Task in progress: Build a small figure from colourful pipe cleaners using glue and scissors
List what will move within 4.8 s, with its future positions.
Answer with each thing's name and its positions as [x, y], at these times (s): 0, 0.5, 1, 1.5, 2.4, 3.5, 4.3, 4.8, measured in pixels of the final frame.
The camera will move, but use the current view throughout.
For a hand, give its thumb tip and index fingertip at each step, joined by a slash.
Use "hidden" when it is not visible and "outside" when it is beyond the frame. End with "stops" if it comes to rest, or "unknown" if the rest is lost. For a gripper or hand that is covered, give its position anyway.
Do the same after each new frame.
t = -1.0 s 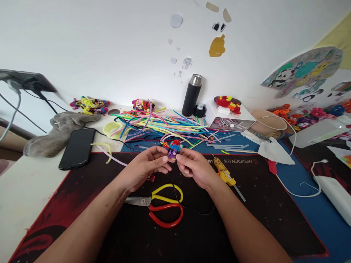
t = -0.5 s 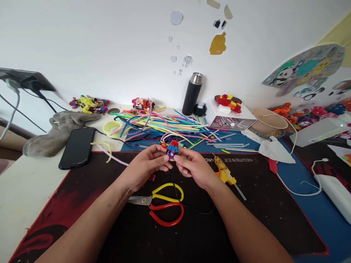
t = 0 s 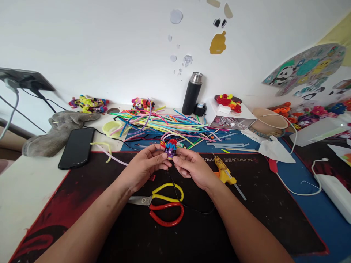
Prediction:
small blue, purple and red pipe-cleaner figure: [171, 148] [165, 143] [153, 134] [164, 142] [170, 147] [173, 157] stops
tiny red pipe-cleaner piece: hidden [184, 147] [202, 154] [198, 155] [196, 157] [175, 177] [178, 172] [176, 172]
left hand: [171, 155]/[168, 151] [165, 149]/[160, 146] [153, 140]/[148, 140] [164, 148]/[159, 146] [173, 157]/[166, 153] [168, 161]/[166, 162] [178, 170]/[175, 176] [180, 169]/[172, 177]
right hand: [171, 157]/[170, 157] [185, 144]/[182, 147] [201, 144]/[202, 156] [202, 156]/[199, 155] [197, 157]/[196, 158] [177, 179]/[178, 181] [178, 173]/[178, 175] [177, 174]/[178, 175]

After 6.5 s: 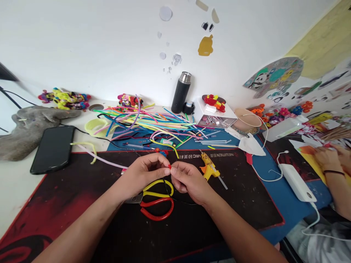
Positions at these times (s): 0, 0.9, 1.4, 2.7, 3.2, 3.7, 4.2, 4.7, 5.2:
tiny red pipe-cleaner piece: [169, 167] [170, 168] [203, 179] [202, 188] [197, 196] [152, 152] [150, 152] [151, 153] [147, 152]
yellow hot glue gun: [210, 167] [210, 167] [210, 167] [210, 166] [194, 161] [211, 151] [191, 158] [188, 163] [185, 158]
left hand: [174, 171]/[169, 170] [173, 169]/[167, 170] [209, 184]/[200, 182] [206, 190]/[196, 190] [200, 197]/[193, 198] [154, 152]/[151, 157] [151, 150]/[149, 155] [152, 152]/[148, 155] [147, 150]/[145, 152]
right hand: [169, 168]/[171, 176] [207, 183]/[206, 185] [215, 178]/[205, 177] [208, 174]/[204, 177] [194, 176]/[192, 175] [206, 172]/[198, 176] [189, 168]/[184, 180] [181, 171]/[172, 175] [180, 162]/[172, 174]

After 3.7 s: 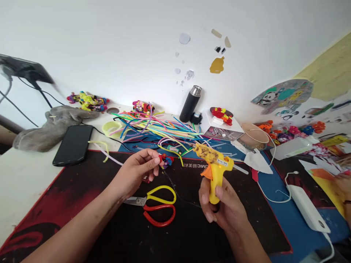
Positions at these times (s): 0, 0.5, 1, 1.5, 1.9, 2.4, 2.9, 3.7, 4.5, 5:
tiny red pipe-cleaner piece: [161, 157] [159, 157] [159, 158] [156, 156] [147, 148] stops
yellow hot glue gun: [216, 162] [197, 167] [194, 171] [191, 167] [181, 158] [180, 155] stops
left hand: [164, 157]/[158, 162] [161, 155]/[157, 159] [161, 157]/[156, 159] [157, 155]/[154, 156] [150, 146]/[146, 149] stops
right hand: [211, 181]/[202, 185] [194, 176]/[189, 188] [187, 179]/[177, 181] [186, 170]/[177, 180] [175, 161]/[173, 176] [173, 157]/[176, 181] stops

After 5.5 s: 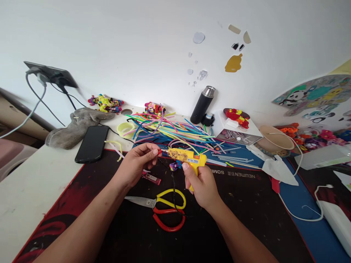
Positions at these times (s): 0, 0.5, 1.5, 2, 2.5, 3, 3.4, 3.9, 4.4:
right hand: [183, 162]/[188, 187] [183, 162]/[189, 188] [185, 163]/[184, 180] [183, 164]/[186, 188] stops

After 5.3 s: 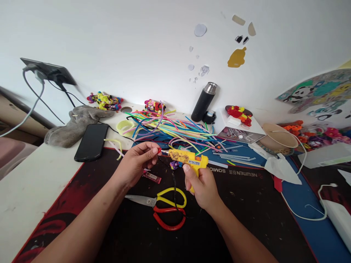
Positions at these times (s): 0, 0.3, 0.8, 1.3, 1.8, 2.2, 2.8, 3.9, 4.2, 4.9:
yellow hot glue gun: [191, 161] [192, 161] [192, 161] [192, 161] [193, 160] [193, 160] [192, 161] [191, 161] [191, 162] [229, 179]
right hand: [183, 164]/[189, 190] [184, 164]/[189, 190] [183, 164]/[189, 188] [183, 164]/[189, 189] [185, 163]/[190, 188] [185, 164]/[190, 189] [184, 164]/[189, 189] [184, 164]/[183, 181] [183, 164]/[182, 181] [230, 175]/[215, 181]

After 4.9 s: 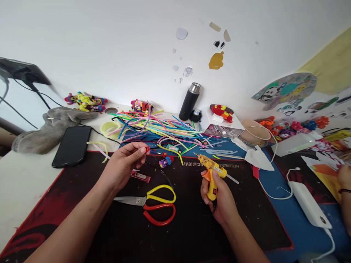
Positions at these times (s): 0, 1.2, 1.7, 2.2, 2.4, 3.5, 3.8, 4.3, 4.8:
small blue, purple and red pipe-cleaner figure: [166, 161] [166, 161] [166, 161] [166, 161] [166, 161] [169, 160] [166, 150] [158, 146] [161, 147]
tiny red pipe-cleaner piece: [148, 149] [165, 178] [171, 185] [172, 188] [174, 186] [183, 169] [181, 160] [172, 147] [170, 149]
left hand: [148, 147]/[146, 149] [167, 177]/[164, 176] [172, 186]/[170, 183] [175, 187]/[173, 185] [168, 172]/[166, 169] [167, 166]/[166, 161] [169, 157]/[159, 153] [163, 152]/[152, 150] [165, 155]/[153, 152]
right hand: [213, 166]/[201, 174] [180, 176]/[173, 180] [175, 181]/[170, 186] [174, 187]/[172, 187] [177, 185]/[176, 185] [187, 168]/[186, 172] [185, 159]/[185, 165] [175, 146]/[176, 152] [172, 148]/[175, 153]

